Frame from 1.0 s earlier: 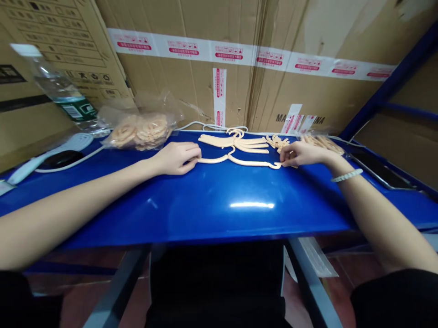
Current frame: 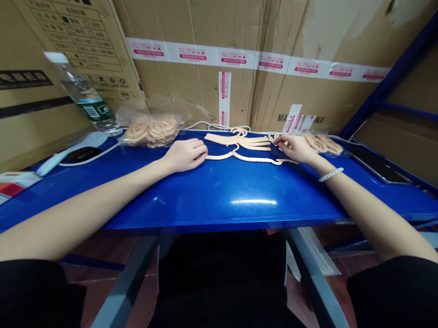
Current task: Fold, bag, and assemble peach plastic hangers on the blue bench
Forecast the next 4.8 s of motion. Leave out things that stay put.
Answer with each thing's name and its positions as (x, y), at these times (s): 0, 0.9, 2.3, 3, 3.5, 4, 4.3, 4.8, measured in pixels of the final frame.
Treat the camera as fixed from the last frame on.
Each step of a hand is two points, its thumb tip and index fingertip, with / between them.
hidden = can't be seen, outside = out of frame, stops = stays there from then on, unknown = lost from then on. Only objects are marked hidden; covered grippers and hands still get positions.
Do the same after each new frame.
peach plastic hanger: (237, 143) (238, 140) (225, 134) (226, 133) (227, 134) (229, 136) (229, 139) (233, 140)
small peach plastic hook piece: hidden hidden (285, 133) (302, 120) (281, 118) (286, 132) (280, 137) (278, 138)
left hand: (205, 153)/(204, 156) (205, 152)/(204, 154) (206, 146)/(209, 146) (207, 146)/(211, 146) stops
right hand: (280, 145)/(273, 145) (268, 150)/(270, 151) (288, 139)/(285, 134) (296, 123)/(296, 125) (280, 133)/(284, 131) (268, 143)/(271, 142) (265, 147)/(269, 148) (264, 148)/(269, 149)

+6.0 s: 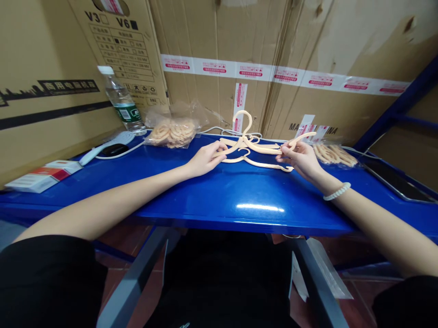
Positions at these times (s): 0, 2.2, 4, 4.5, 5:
peach plastic hanger: (242, 140) (244, 159) stops
small peach plastic hook piece: (296, 141) (294, 170) stops
left hand: (224, 156)/(226, 152) (224, 163)/(226, 161) stops

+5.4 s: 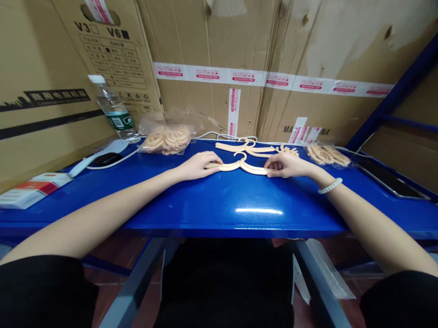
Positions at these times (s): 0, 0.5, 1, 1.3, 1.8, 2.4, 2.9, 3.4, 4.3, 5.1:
peach plastic hanger: (244, 149) (244, 149) (244, 149) (245, 148) (252, 141) (233, 140) (239, 154) (239, 153) (234, 146) (238, 150)
small peach plastic hook piece: hidden hidden hidden hidden hidden hidden hidden (283, 153) (274, 142) (284, 146)
left hand: (220, 168)/(223, 166) (215, 157)/(216, 156) (213, 157)/(216, 155) (213, 156)/(216, 155) (212, 153)/(216, 150) (218, 154)/(226, 149) (221, 162)/(225, 162) (221, 162)/(225, 161) (219, 158)/(223, 156) (218, 159)/(223, 157)
right hand: (266, 176)/(265, 172) (293, 146)/(290, 147) (269, 155)/(266, 157) (271, 158)/(270, 160) (271, 152)/(283, 150) (266, 156)/(275, 156) (288, 152)/(285, 148) (287, 153)/(284, 155) (277, 141)/(279, 140) (271, 152)/(277, 154)

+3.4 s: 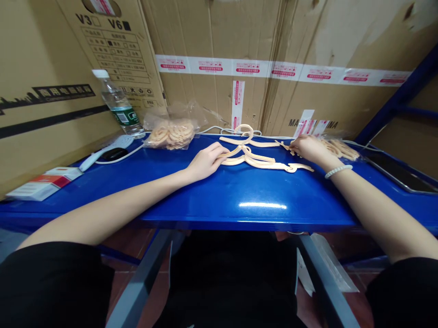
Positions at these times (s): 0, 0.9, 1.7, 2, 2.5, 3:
peach plastic hanger: (244, 148) (239, 140) (243, 144) (243, 145) (239, 139) (240, 141)
small peach plastic hook piece: (288, 148) (279, 136) (290, 140) (287, 141) (291, 134) (296, 144)
left hand: (226, 157)/(229, 156) (224, 152)/(227, 150) (223, 153)/(227, 152) (223, 154)/(228, 152) (225, 153)/(230, 150) (223, 150)/(222, 151)
right hand: (293, 147)/(290, 149) (283, 135)/(285, 134) (276, 146)/(283, 148) (274, 149)/(280, 149) (272, 143)/(282, 143) (301, 141)/(302, 137)

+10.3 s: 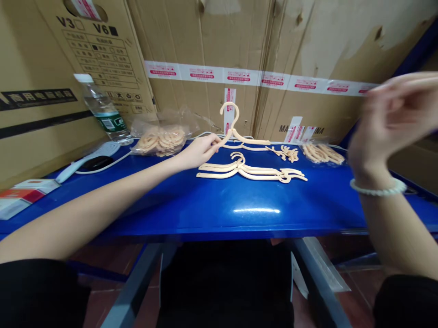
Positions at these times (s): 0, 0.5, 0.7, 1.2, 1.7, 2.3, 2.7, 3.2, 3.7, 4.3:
peach plastic hanger: (231, 133) (233, 150) (233, 152) (233, 152) (235, 154) (236, 156) (236, 157) (233, 154) (230, 149) (240, 167)
small peach plastic hook piece: hidden (279, 152) (277, 152) (277, 144) (290, 148) (286, 152) (284, 152) (285, 148) (293, 141) (290, 172)
left hand: (219, 146)/(221, 147) (221, 165)/(222, 166) (221, 166)/(222, 166) (220, 165)/(221, 166) (220, 168)/(221, 168) (219, 168)/(222, 167) (219, 168)/(222, 167) (219, 168)/(222, 167) (218, 165)/(215, 164) (218, 179)/(217, 180)
right hand: (345, 100)/(342, 97) (279, 151)/(277, 150) (275, 152)/(274, 152) (278, 146)/(281, 146) (273, 162)/(278, 158) (270, 164)/(276, 164) (270, 163)/(275, 164) (264, 160)/(274, 158) (289, 138)/(287, 140) (291, 183)/(291, 180)

